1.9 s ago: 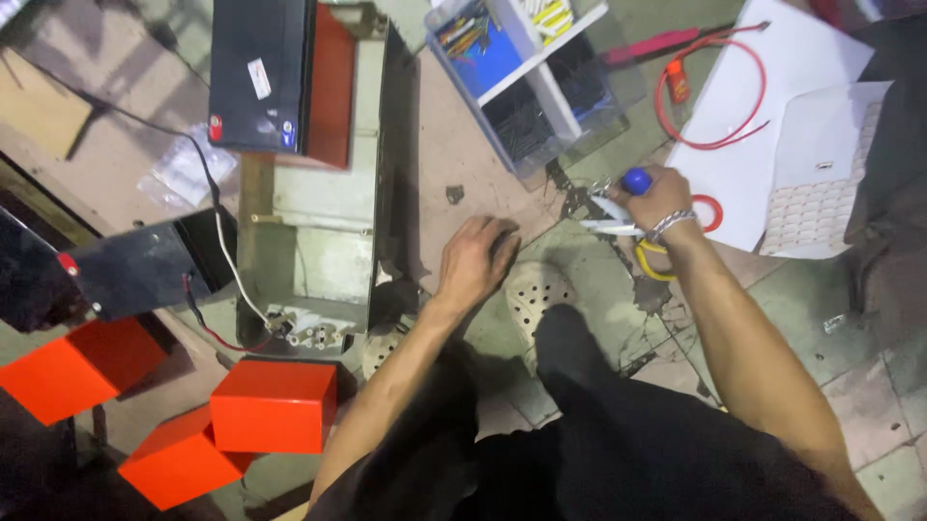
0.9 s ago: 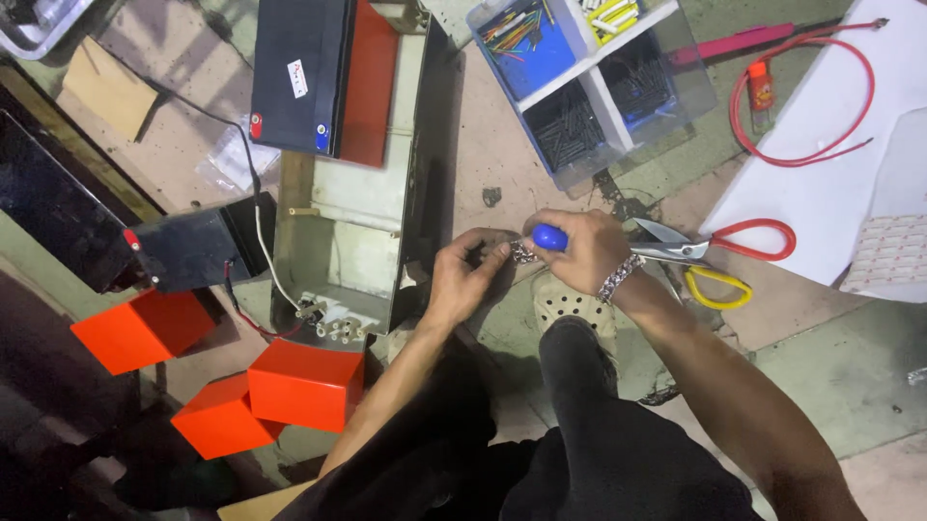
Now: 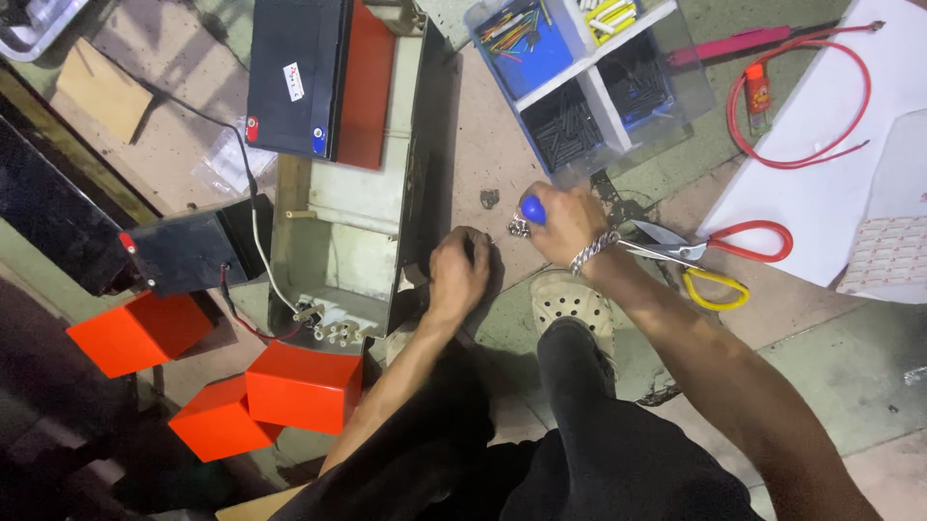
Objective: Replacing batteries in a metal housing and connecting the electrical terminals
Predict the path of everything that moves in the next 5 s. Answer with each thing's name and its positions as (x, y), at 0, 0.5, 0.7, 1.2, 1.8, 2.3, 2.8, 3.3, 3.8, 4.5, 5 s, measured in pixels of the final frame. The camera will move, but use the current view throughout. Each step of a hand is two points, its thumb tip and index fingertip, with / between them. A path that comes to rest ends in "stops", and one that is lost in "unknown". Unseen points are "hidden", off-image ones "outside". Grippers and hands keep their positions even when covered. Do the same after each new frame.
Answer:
blue-handled screwdriver: (533, 210) (520, 202) (531, 205) (598, 240) (667, 252) (523, 284) (513, 284) (545, 264) (537, 251) (550, 238) (543, 239)
orange battery with black top and white sticker: (316, 82) (316, 82) (316, 82) (316, 82) (316, 82) (316, 82) (316, 82) (316, 82) (316, 82) (331, 85) (339, 110)
bunch of small terminal screws: (519, 227) (498, 223) stops
single terminal screw: hidden hidden hidden hidden (380, 274) (324, 277) (321, 275) (380, 233) (368, 216) (379, 195) (370, 192)
left hand: (485, 240)/(482, 247) (494, 246)/(488, 233) (505, 250)/(491, 251) (492, 225)/(487, 214) (386, 287)/(386, 264) (300, 281)/(317, 265) (311, 280)/(319, 264) (165, 283)/(131, 279) (238, 278)/(233, 261) (347, 102)/(237, 59) (372, 149)/(273, 109)
right hand: (536, 223)/(531, 204) (511, 217)/(509, 206) (522, 222)/(519, 214) (580, 237)/(587, 219) (819, 283)/(787, 251) (626, 286)/(599, 267) (611, 289)/(586, 277) (639, 288)/(612, 265) (631, 277)/(609, 256) (648, 263)/(618, 248) (641, 265)/(610, 253)

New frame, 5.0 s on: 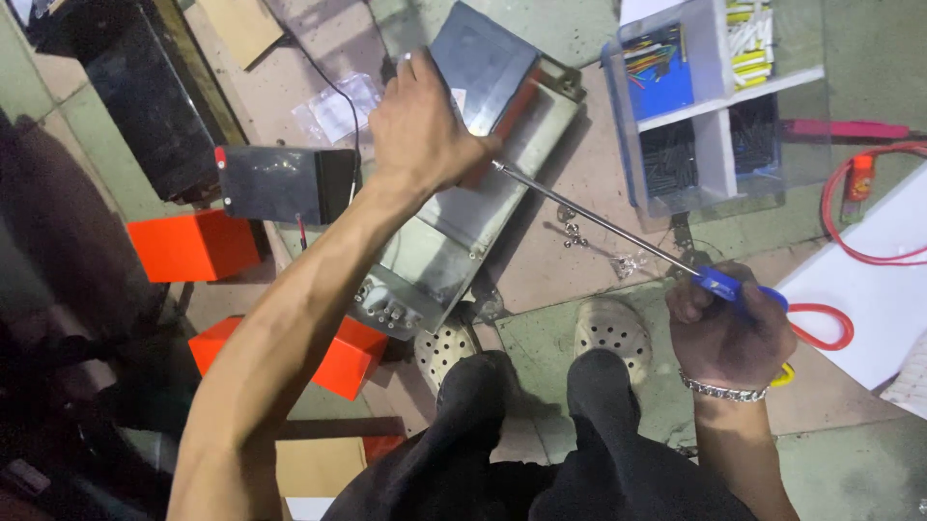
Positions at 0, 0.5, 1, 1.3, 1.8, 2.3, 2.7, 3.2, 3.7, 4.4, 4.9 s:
blue-handled screwdriver: (652, 249) (665, 252) (650, 254) (643, 254) (632, 256) (618, 218) (606, 218) (598, 217) (723, 88) (519, 135) (407, 148)
orange battery with black top and white sticker: (475, 87) (394, 227) (403, 275) (415, 268) (422, 267) (396, 264) (396, 264) (396, 264) (396, 264) (396, 264) (388, 263)
short red wire with ring terminal: (303, 236) (303, 236) (303, 236) (303, 236) (303, 236) (278, 278) (205, 274) stops
single terminal screw: (497, 164) (504, 182) (487, 190) (483, 185) (478, 197) (459, 195) (458, 193) (467, 217) (565, 44) hidden hidden
left hand: (494, 130)/(422, 67) (366, 291)/(377, 178) (377, 296)/(419, 243) (400, 286)/(438, 250) (362, 305)/(390, 251) (284, 276)/(299, 260) (279, 312)/(233, 292) (306, 262)/(313, 247) (326, 332)/(278, 308) (374, 313)/(333, 289) (403, 317)/(381, 288)
right hand: (751, 293)/(718, 277) (772, 280)/(739, 278) (754, 287)/(725, 280) (746, 292)/(729, 280) (731, 291)/(697, 284) (748, 251)/(725, 240) (711, 241)/(692, 235) (678, 213)/(666, 206) (835, 135)/(813, 132) (545, 275)/(520, 235) (413, 240)/(438, 228)

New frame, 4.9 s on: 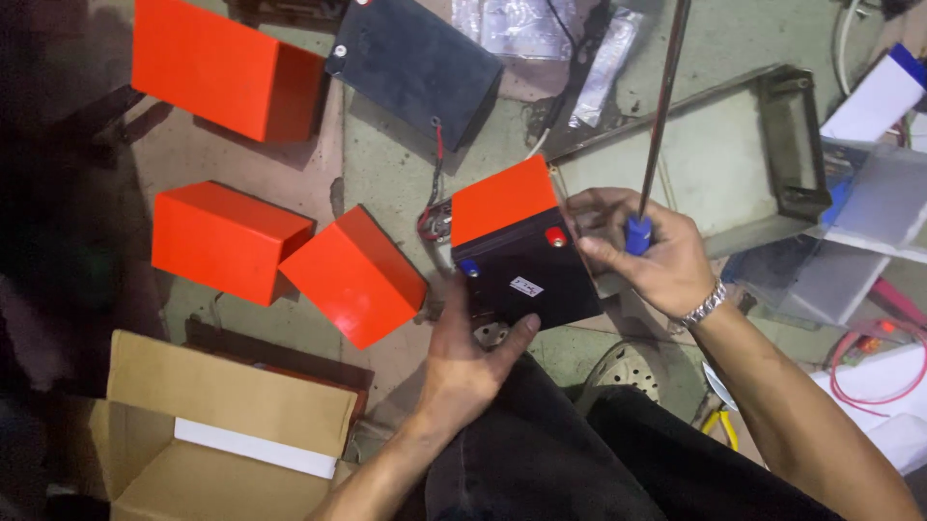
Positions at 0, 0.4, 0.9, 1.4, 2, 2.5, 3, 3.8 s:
blue-handled screwdriver: (652, 159) (618, 159) (762, 174) (669, 188) (679, 176) (657, 177) (657, 179) (753, 216)
orange battery with black top and white sticker: (521, 246) (526, 248) (579, 269) (569, 266) (572, 268) (573, 271) (576, 268) (585, 280)
short red wire with ring terminal: (437, 162) (437, 162) (437, 162) (437, 162) (437, 162) (437, 162) (437, 162) (525, 292)
single terminal screw: hidden (616, 9) (630, 18) (646, 29) (633, 29) (623, 29) hidden hidden
left hand: (545, 323)/(482, 262) (550, 312)/(490, 278) (592, 324)/(542, 269) (587, 303)/(556, 260) (537, 325)/(531, 299) (532, 327)/(519, 323) (456, 258)/(458, 259) (527, 301)/(531, 292)
right hand: (580, 244)/(619, 251) (581, 223)/(569, 210) (647, 266)/(670, 278) (617, 259)/(662, 292) (621, 254)/(631, 245) (608, 261)/(625, 247) (615, 261)/(632, 233) (715, 296)/(719, 296)

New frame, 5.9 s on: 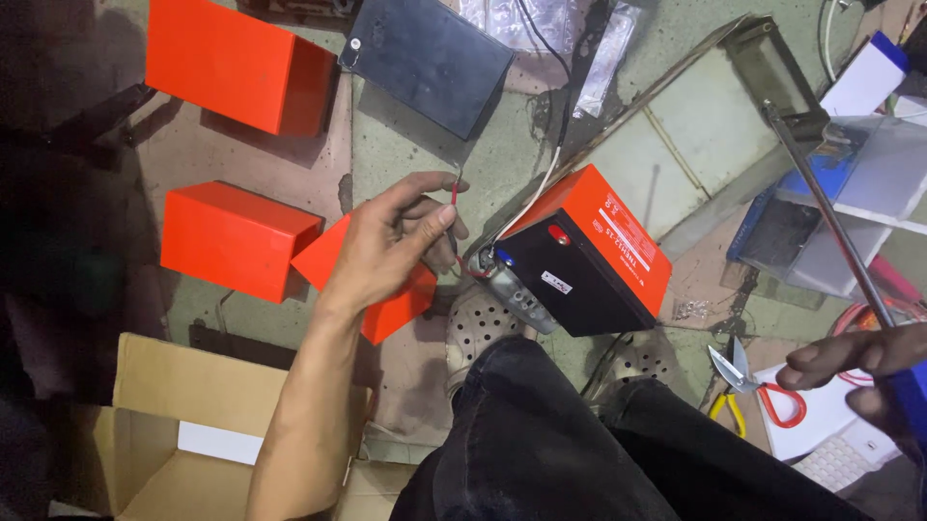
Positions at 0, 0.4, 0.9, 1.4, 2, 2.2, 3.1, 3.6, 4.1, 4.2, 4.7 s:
blue-handled screwdriver: (862, 275) (888, 282) (923, 291) outside (691, 281) (696, 300) stops
short red wire with ring terminal: (453, 214) (512, 232) (565, 263) (479, 202) (479, 202) (479, 202) (514, 229) (544, 276) (555, 265) stops
single terminal screw: (768, 107) hidden hidden hidden hidden hidden (494, 205) (554, 254) (572, 239) stops
left hand: (455, 216)/(461, 187) (504, 255)/(510, 238) (566, 277)/(563, 289) (704, 187)/(703, 176) (721, 197)/(709, 200) (764, 200)/(759, 199) (488, 212)/(478, 196) (552, 262)/(543, 258) (569, 242)/(564, 237) (570, 240)/(566, 235) (569, 243)/(577, 241)

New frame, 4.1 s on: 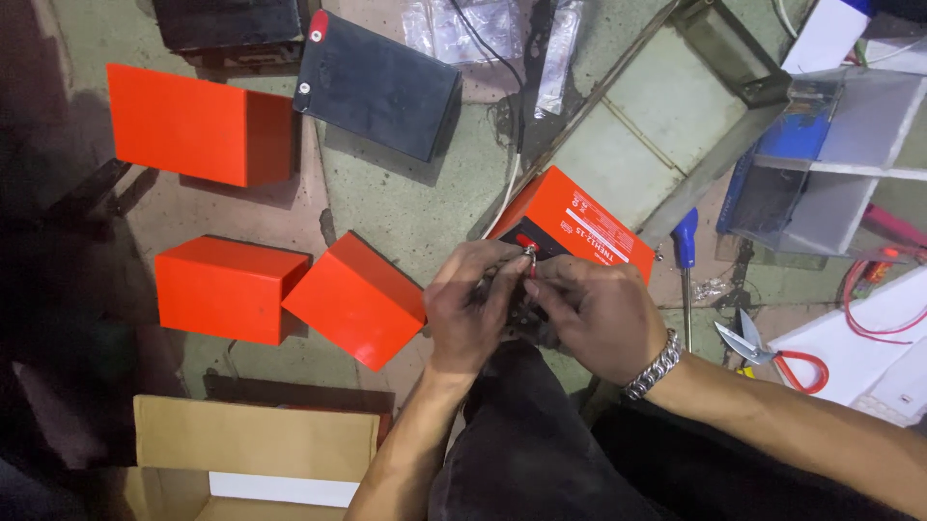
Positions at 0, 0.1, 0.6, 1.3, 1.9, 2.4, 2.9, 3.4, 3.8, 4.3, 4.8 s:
blue-handled screwdriver: (685, 278) (685, 278) (685, 278) (685, 278) (685, 278) (685, 278) (685, 278) (696, 278) (707, 288) (717, 292) (807, 342)
short red wire with ring terminal: (532, 272) (531, 269) (533, 269) (537, 271) (540, 273) (541, 270) (548, 278) (536, 290) (536, 290) (531, 282) (514, 268)
left hand: (526, 256)/(519, 253) (527, 254)/(521, 251) (525, 258)/(534, 254) (519, 272)/(536, 254) (535, 273)/(538, 265) (529, 269)/(547, 257) (538, 277)/(565, 261) (476, 249)/(477, 229) (486, 248)/(485, 228) (534, 295)/(529, 289) (504, 272)/(504, 250)
right hand: (538, 292)/(531, 280) (537, 293)/(528, 281) (547, 291)/(532, 277) (552, 289)/(535, 282) (549, 291)/(536, 283) (551, 294)/(540, 284) (568, 299)/(561, 295) (693, 290)/(696, 293) (704, 303)/(718, 313) (711, 306)/(722, 309) (817, 372)/(802, 360)

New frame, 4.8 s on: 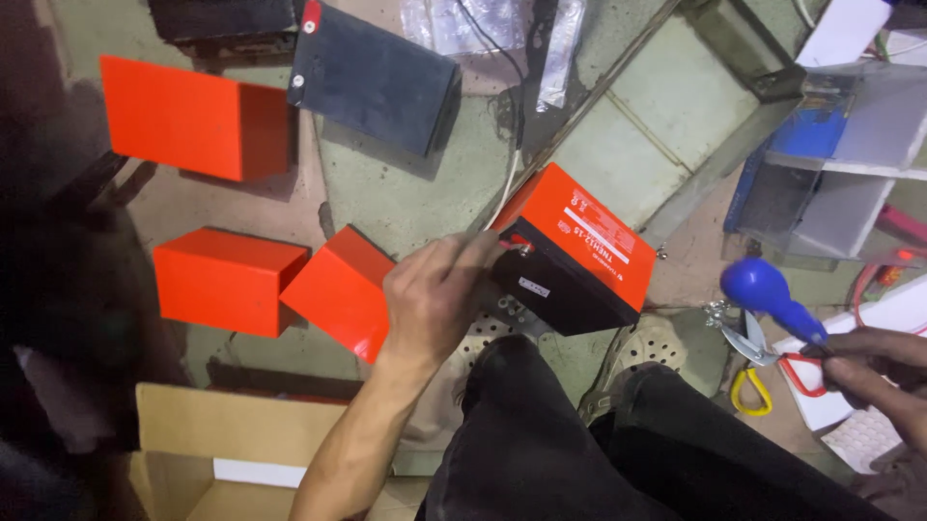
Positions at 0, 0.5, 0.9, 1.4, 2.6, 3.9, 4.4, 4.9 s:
blue-handled screwdriver: (811, 333) (571, 413) (395, 441) (402, 397) (426, 409) (426, 415) (429, 416) (416, 409)
short red wire with ring terminal: (501, 247) (480, 263) (480, 263) (477, 236) stops
left hand: (492, 252)/(491, 229) (493, 404)/(490, 365) (378, 483)/(373, 447) (381, 457)/(376, 423) (375, 491)/(371, 425) (356, 486)/(330, 445) (374, 482)/(368, 458) (353, 500)/(354, 448)
right hand: (821, 365)/(806, 353) (591, 369)/(557, 345) (559, 276)/(522, 212) (494, 229)/(494, 233) (497, 224)/(499, 228) (498, 226)/(495, 224) stops

